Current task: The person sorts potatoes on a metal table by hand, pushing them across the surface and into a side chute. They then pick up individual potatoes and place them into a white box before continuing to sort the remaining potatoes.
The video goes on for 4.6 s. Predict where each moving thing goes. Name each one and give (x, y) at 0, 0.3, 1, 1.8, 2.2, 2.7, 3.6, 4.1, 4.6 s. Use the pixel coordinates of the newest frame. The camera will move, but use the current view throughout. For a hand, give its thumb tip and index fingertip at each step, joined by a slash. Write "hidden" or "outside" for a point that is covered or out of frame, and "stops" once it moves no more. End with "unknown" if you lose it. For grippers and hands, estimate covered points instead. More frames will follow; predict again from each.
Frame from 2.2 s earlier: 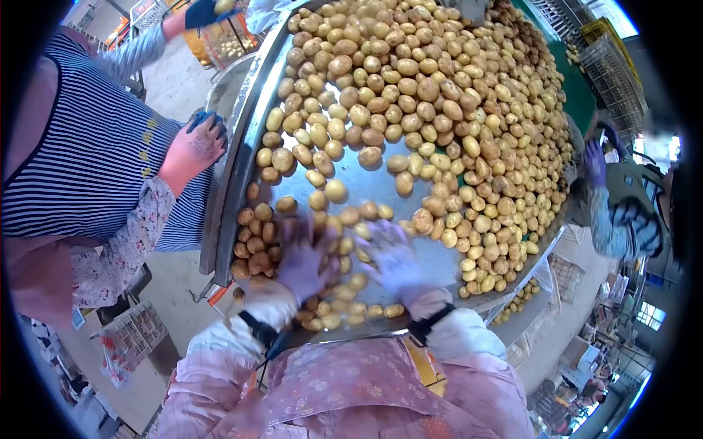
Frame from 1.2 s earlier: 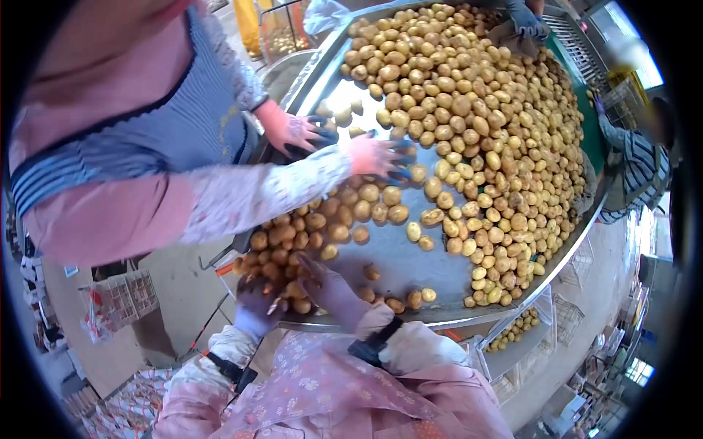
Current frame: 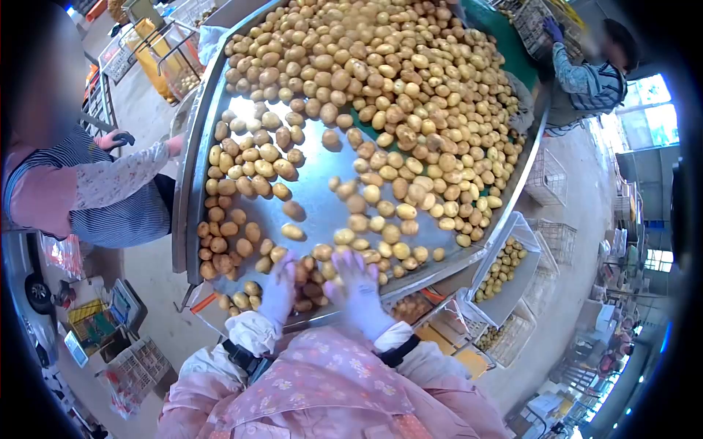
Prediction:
batch of loose yellow potatoes: (313, 274) (337, 263) (311, 264) (252, 240) (269, 197) (277, 241) (263, 249) (252, 224) (284, 251)
left hand: (291, 265)/(298, 257) (321, 313)/(333, 296) (283, 314)/(293, 297) (245, 242)/(242, 225) (248, 171)/(249, 164) (241, 218)/(241, 210) (304, 308)/(309, 294) (270, 295)/(274, 277) (302, 225)/(301, 202)
right hand: (331, 285)/(336, 260) (462, 266)/(468, 253) (378, 256)/(377, 245) (254, 94)/(260, 77) (292, 168)/(291, 146) (322, 225)/(319, 212) (416, 286)/(418, 274) (361, 97)/(359, 88) (333, 272)/(323, 247)

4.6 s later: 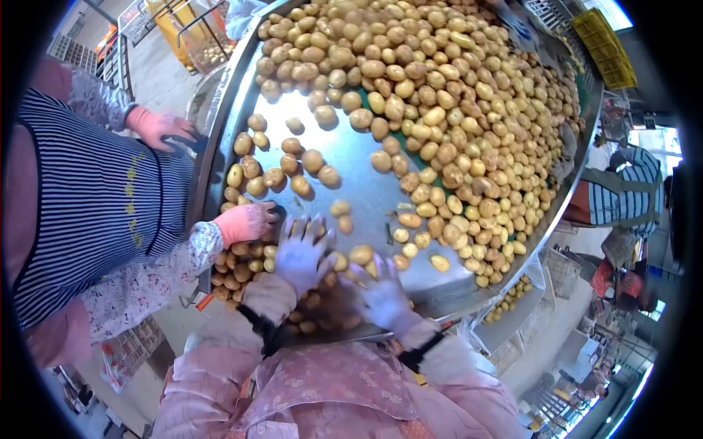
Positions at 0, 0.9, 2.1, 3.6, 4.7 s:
batch of loose yellow potatoes: (308, 280) (335, 378) (243, 335) (223, 409) (115, 399)
left hand: (331, 257)/(333, 232) (296, 320)/(289, 311) (257, 338)/(251, 327) (277, 316)/(276, 298) (250, 410)/(253, 402)
right hand: (354, 304)/(348, 280) (340, 266)/(336, 256) (372, 247)/(373, 231) (523, 375)/(531, 370) (269, 345)/(254, 327)

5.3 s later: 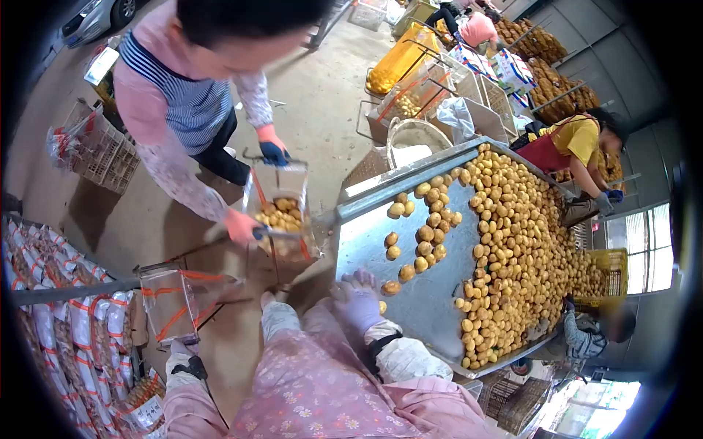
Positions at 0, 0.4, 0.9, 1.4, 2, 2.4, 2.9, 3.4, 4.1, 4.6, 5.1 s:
wire stand with clear orange-trimmed bag: (178, 305) (242, 287) (293, 253) (301, 251) hidden hidden hidden hidden (320, 236) stops
heap of yellow potatoes: hidden (516, 250) (516, 250) (516, 250) (521, 256) (525, 251) (509, 264) (469, 261) (431, 247) (481, 261) (516, 247)
left hand: (178, 332)/(183, 328) (250, 318)/(259, 311) (293, 291)/(302, 286) (305, 282)/(314, 281) (488, 220)/(492, 204) (533, 218)/(530, 207) (518, 243)/(516, 235) (439, 237)/(449, 222) (360, 270)/(373, 255) (428, 294)/(440, 286) (458, 348)/(449, 326)
right hand: (335, 298)/(337, 282) (335, 298)/(339, 283) (334, 300)/(338, 283) (406, 295)/(412, 284) (525, 301)/(537, 302) (550, 263)/(551, 268) (516, 266)/(517, 261) (464, 301)/(480, 295) (433, 237)/(448, 225) (478, 308)/(479, 303) (530, 281)/(535, 271)

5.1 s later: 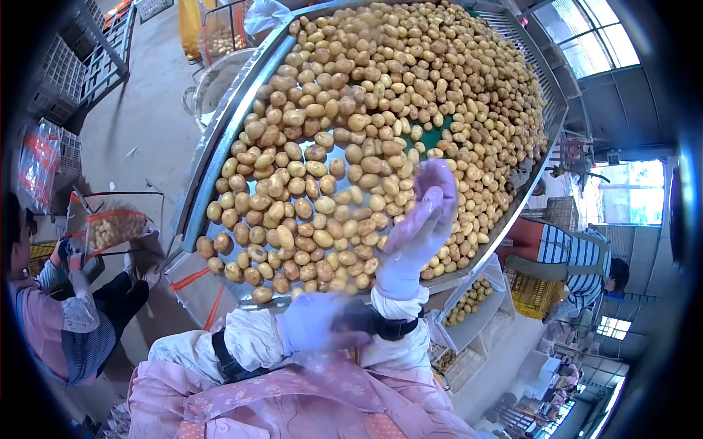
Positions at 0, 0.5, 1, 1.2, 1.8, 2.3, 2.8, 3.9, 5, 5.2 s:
heap of yellow potatoes: (308, 225) (308, 225) (308, 225) (308, 225) (291, 220) (291, 206) (320, 225) (308, 210) (330, 239) (311, 231)
left hand: (365, 345)/(345, 314) (362, 350)/(349, 321) (369, 331)/(350, 332) (366, 327)/(350, 329) (240, 303)/(251, 286) (249, 278)/(256, 260) (300, 283)/(312, 261) (245, 264)/(252, 247) (302, 304)/(319, 287) (264, 280)/(273, 258)
right hand: (433, 192)/(438, 165) (385, 198)/(394, 167) (341, 212)/(343, 189) (347, 212)/(346, 203) (329, 275)/(326, 253) (311, 249)/(310, 223) (332, 236)/(336, 220) (341, 218)/(339, 201) (444, 269)/(450, 259) (324, 272)/(330, 254)

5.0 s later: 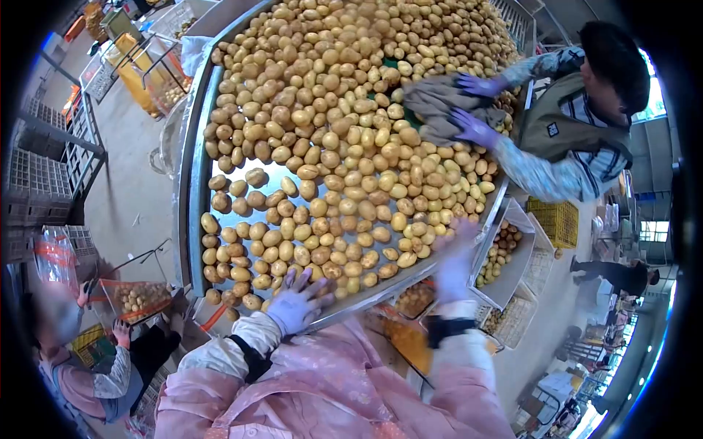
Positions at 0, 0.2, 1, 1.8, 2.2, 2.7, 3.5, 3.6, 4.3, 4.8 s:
heap of yellow potatoes: (313, 247) (294, 246) (296, 234) (302, 250) (289, 268) (274, 265) (286, 258) (286, 256) (300, 246) (290, 235)
handful of small potatoes: hidden hidden hidden (373, 298) (528, 306) hidden hidden hidden hidden hidden
left hand: (313, 314)/(325, 294) (272, 302)/(273, 279) (304, 268)/(304, 246) (341, 295)/(346, 281) (278, 280)/(279, 263) (261, 277)/(263, 258) (316, 328)/(320, 305) (289, 332)/(292, 314) (314, 302)/(315, 300) (331, 302)/(339, 280)
right hand: (446, 239)/(451, 225) (324, 278)/(326, 258) (323, 244)/(320, 231) (381, 285)/(368, 283) (516, 302)/(526, 295) (298, 267)/(289, 256) (370, 271)/(368, 267) (380, 261)/(380, 253) (342, 253)/(336, 232) (330, 292)/(324, 278)

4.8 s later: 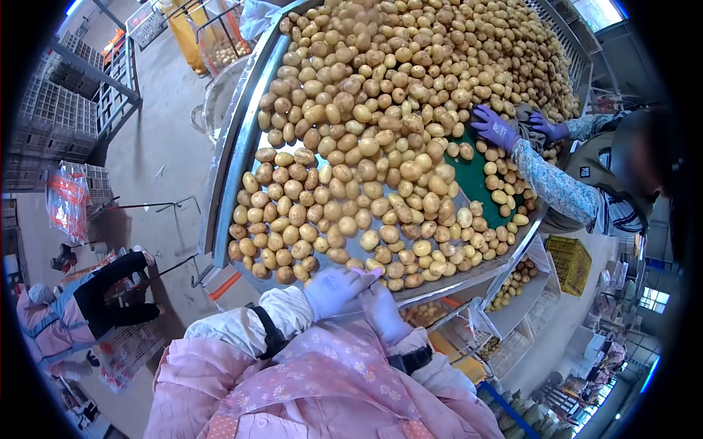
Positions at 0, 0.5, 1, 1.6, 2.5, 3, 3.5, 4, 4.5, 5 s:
heap of yellow potatoes: (330, 225) (333, 243) (313, 251) (339, 244) (324, 247) (319, 243) (307, 225) (327, 249) (329, 251) (346, 246)
left hand: (357, 301)/(370, 281) (310, 266)/(311, 237) (279, 233)/(281, 220) (314, 198)/(314, 183) (305, 254)/(315, 239) (295, 304)/(309, 290) (262, 232)/(258, 218) (289, 283)/(302, 269) (304, 243)/(312, 220) (304, 310)/(318, 291)
right hand: (357, 291)/(354, 275) (357, 257)/(352, 244) (428, 306)/(429, 295) (282, 318)/(273, 320) (254, 323)/(256, 338) (343, 284)/(341, 260) (337, 241)/(334, 214) (370, 287)/(366, 264) (367, 263)/(375, 237) (427, 283)/(434, 274)

